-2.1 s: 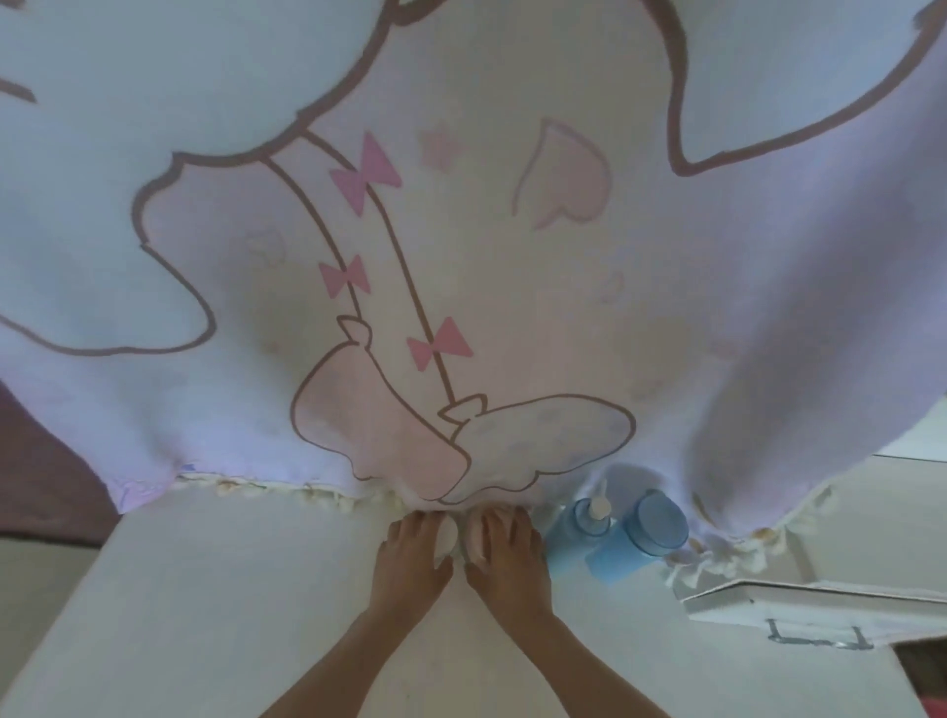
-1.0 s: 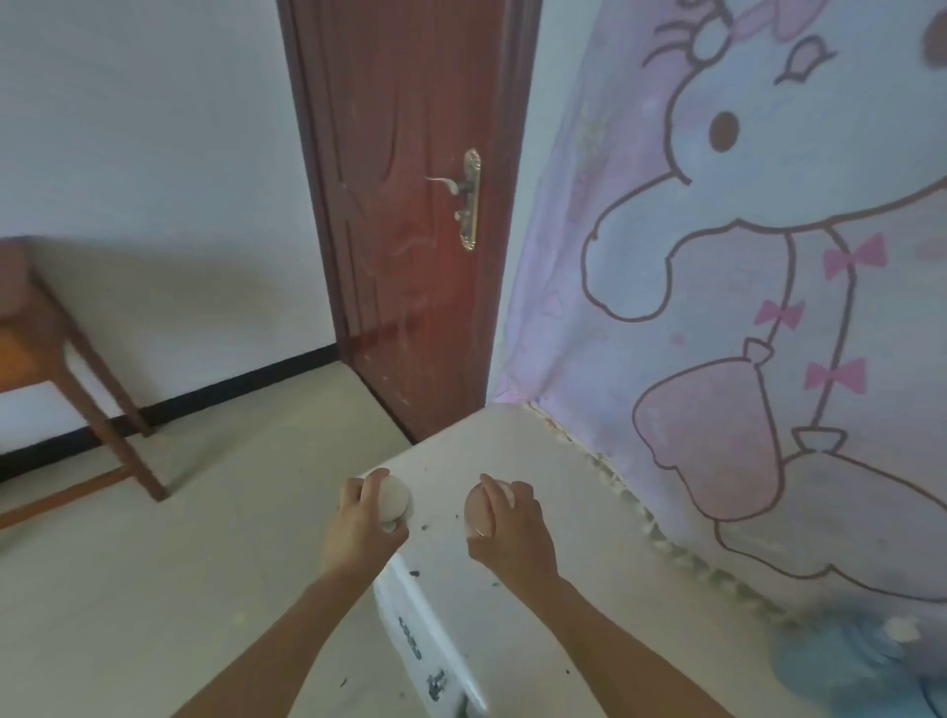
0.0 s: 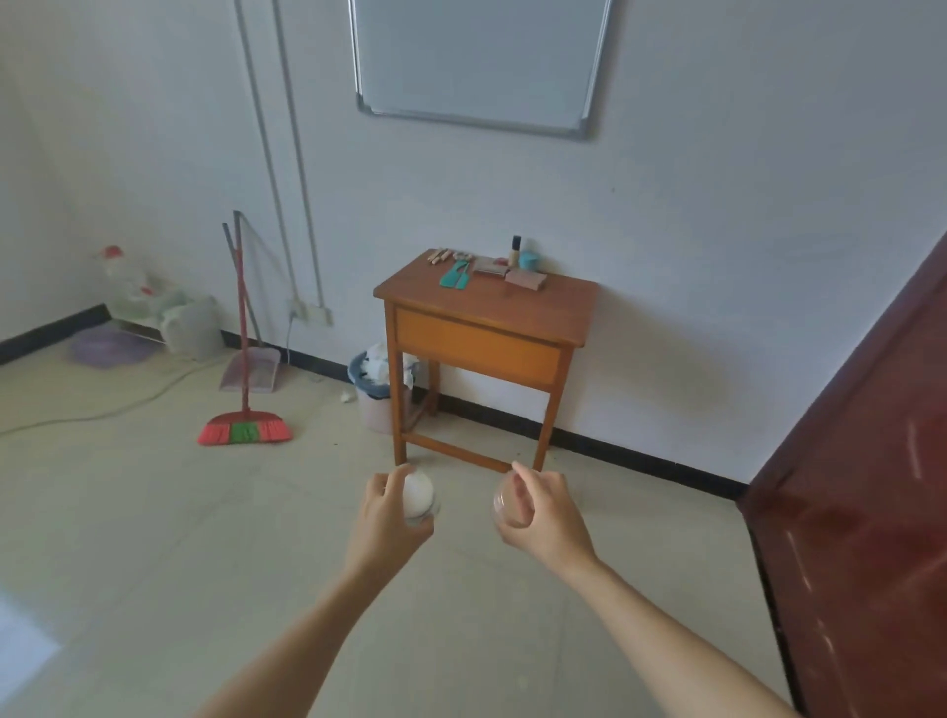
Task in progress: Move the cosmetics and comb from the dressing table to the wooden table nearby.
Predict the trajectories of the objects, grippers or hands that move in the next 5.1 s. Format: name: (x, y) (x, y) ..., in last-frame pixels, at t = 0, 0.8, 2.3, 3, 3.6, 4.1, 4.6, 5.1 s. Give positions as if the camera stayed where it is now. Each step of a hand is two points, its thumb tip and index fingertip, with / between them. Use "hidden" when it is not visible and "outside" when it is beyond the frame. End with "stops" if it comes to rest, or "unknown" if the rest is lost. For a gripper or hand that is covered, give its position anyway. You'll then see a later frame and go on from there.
small white-lidded cream jar: (419, 497) (408, 354) (558, 271) (555, 273) (552, 273) (552, 273) (552, 273) hidden
round pink powder jar: (512, 500) (474, 369) (585, 310) (574, 299) (574, 275) (573, 275) (573, 275) hidden
left hand: (434, 513)/(414, 469) (419, 360)/(404, 336) (563, 269)/(559, 259) (553, 276)/(556, 264) (548, 256)/(545, 248) (565, 260)/(566, 254) (552, 297)/(567, 299) (492, 380)/(530, 391)
right hand: (490, 519)/(511, 458) (459, 351)/(469, 325) (574, 285)/(590, 272) (564, 278)/(578, 267) (569, 256)/(578, 247) (594, 273)/(612, 267) (561, 330)/(589, 336) (400, 452)/(411, 483)

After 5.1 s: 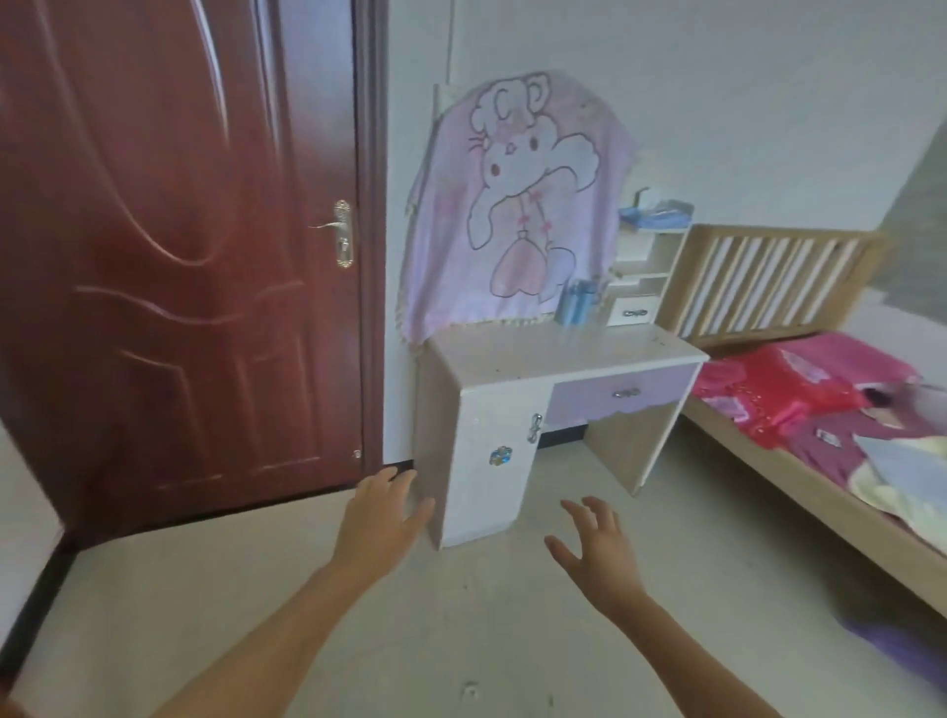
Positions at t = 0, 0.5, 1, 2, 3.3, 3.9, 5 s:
blue pump bottle: (568, 303) (568, 303) (568, 303) (568, 303) (572, 302) (568, 308) (630, 431)
blue capped bottle: (586, 303) (586, 303) (586, 303) (586, 303) (584, 299) (577, 304) (598, 390)
left hand: (426, 491)/(410, 464) (647, 450)/(627, 433) (647, 390)/(632, 383) (614, 351)/(599, 348) (575, 302)/(567, 300) (572, 309)/(566, 301) (626, 417)/(624, 418)
right hand: (548, 533)/(563, 494) (777, 516)/(790, 481) (766, 424)/(770, 403) (668, 354)/(661, 342) (581, 296)/(576, 287) (576, 304)/(567, 291) (605, 392)/(590, 376)

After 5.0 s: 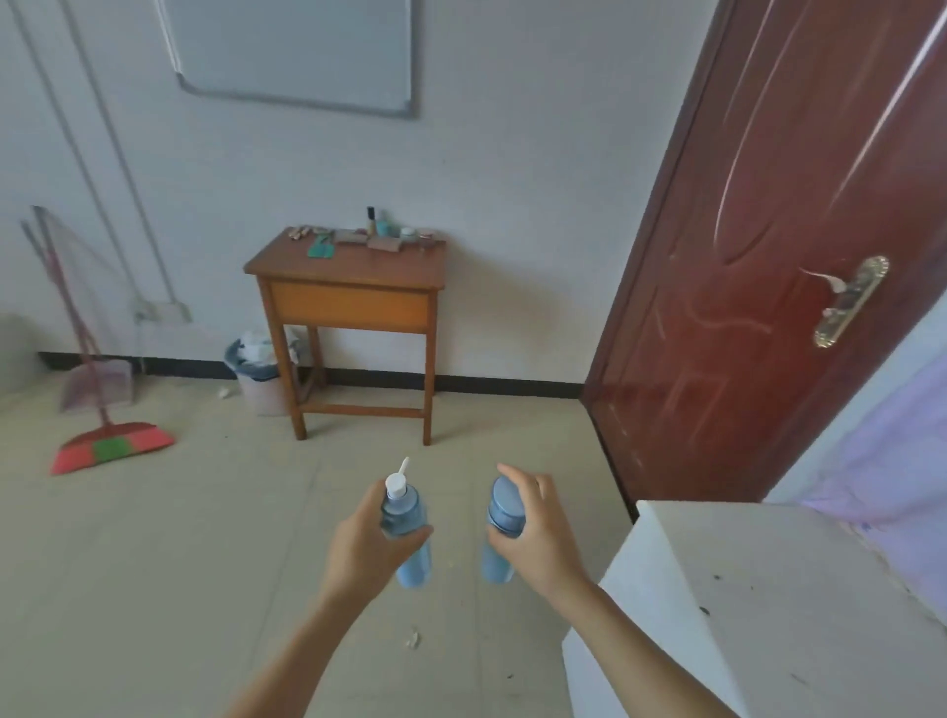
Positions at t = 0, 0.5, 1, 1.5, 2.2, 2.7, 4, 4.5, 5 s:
blue pump bottle: (405, 533) (288, 451) (289, 369) (263, 295) (352, 236) (392, 227) (407, 221) stops
blue capped bottle: (503, 529) (395, 429) (379, 344) (343, 287) (404, 244) (426, 230) (425, 219) stops
left hand: (425, 527)/(405, 485) (304, 436)/(281, 420) (300, 358)/(282, 347) (275, 296)/(260, 282) (361, 235)/(352, 221) (399, 227)/(393, 218) (410, 222)/(407, 208) (399, 220)/(390, 205) (400, 230)/(396, 219)
right hand: (488, 526)/(493, 465) (379, 424)/(372, 380) (365, 340)/(354, 308) (332, 281)/(328, 260) (399, 239)/(398, 217) (419, 226)/(423, 210) (421, 222)/(421, 200) (422, 228)/(433, 202) (423, 236)/(429, 216)

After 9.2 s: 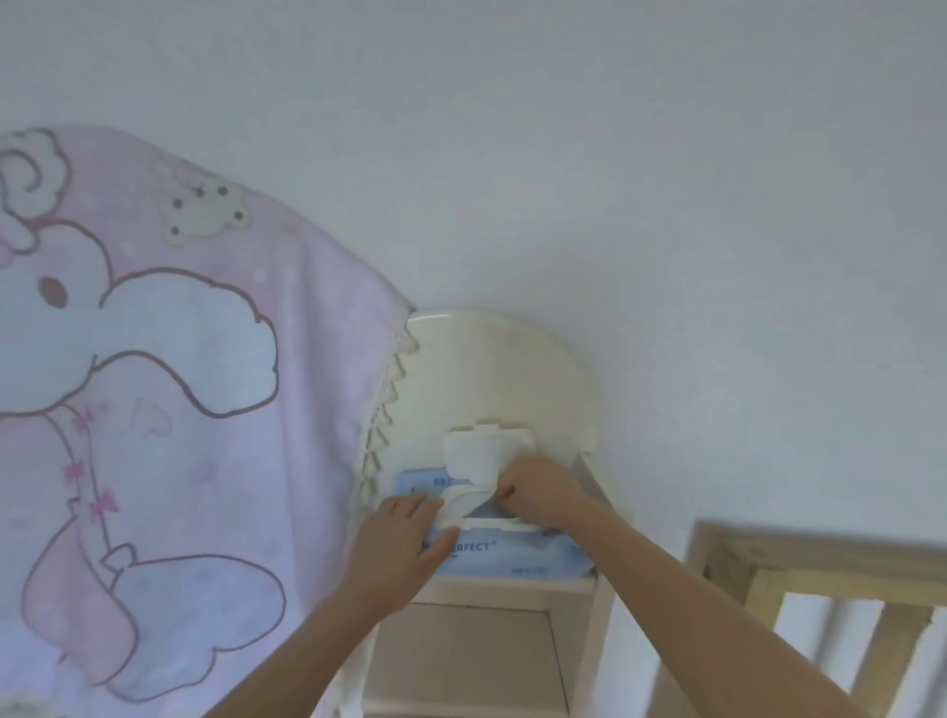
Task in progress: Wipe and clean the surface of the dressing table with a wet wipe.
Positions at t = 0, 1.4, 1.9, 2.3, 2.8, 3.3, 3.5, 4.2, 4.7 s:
white wet wipe: (473, 499) (517, 406) (544, 528) outside outside outside outside outside outside
left hand: (457, 521)/(443, 492) (466, 516)/(452, 473) (495, 547)/(509, 534) (433, 713)/(442, 712) outside outside outside outside outside
right hand: (511, 493)/(519, 508) (552, 297)/(561, 303) (547, 342)/(541, 358) (565, 648)/(553, 654) outside outside outside outside outside

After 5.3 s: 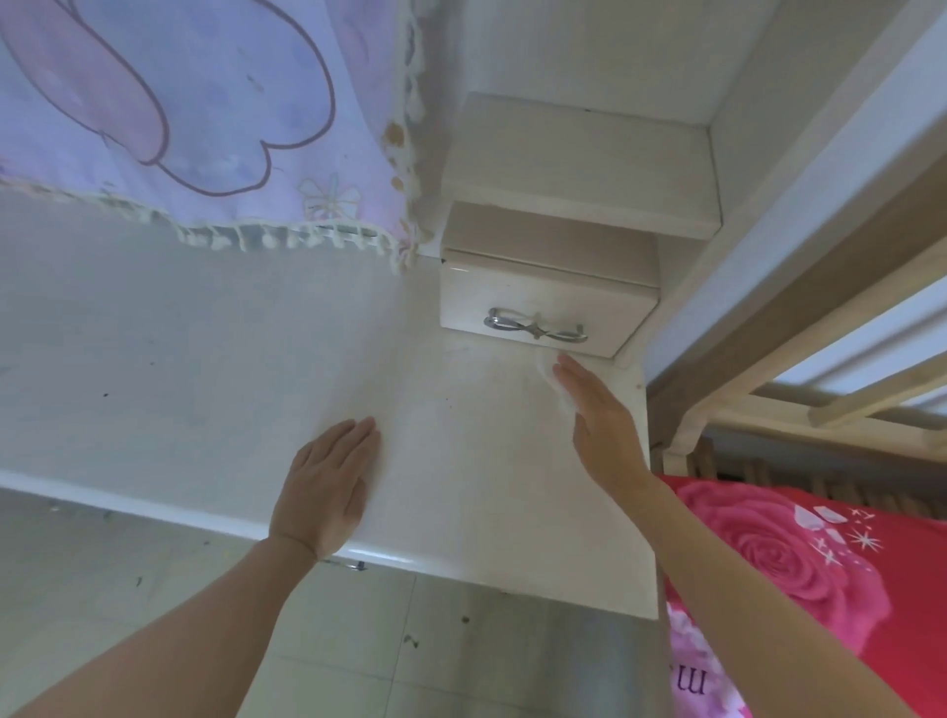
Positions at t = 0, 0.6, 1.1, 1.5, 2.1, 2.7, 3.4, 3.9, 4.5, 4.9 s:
white wet wipe: (558, 380) (425, 625) (530, 425) (282, 450) (363, 291) (154, 538) (261, 322) (27, 516) (219, 311) outside
left hand: (354, 470)/(365, 442) (352, 469)/(364, 440) (315, 454)/(333, 426) (176, 426)/(190, 404) (171, 424)/(195, 411) outside/(6, 531) outside unknown
right hand: (593, 411)/(558, 368) (463, 606)/(435, 624) (545, 444)/(531, 396) (322, 475)/(281, 444) (383, 297)/(358, 261) (212, 591)/(144, 562) (278, 339)/(257, 309) (66, 506)/(24, 522) (230, 328)/(217, 294) outside

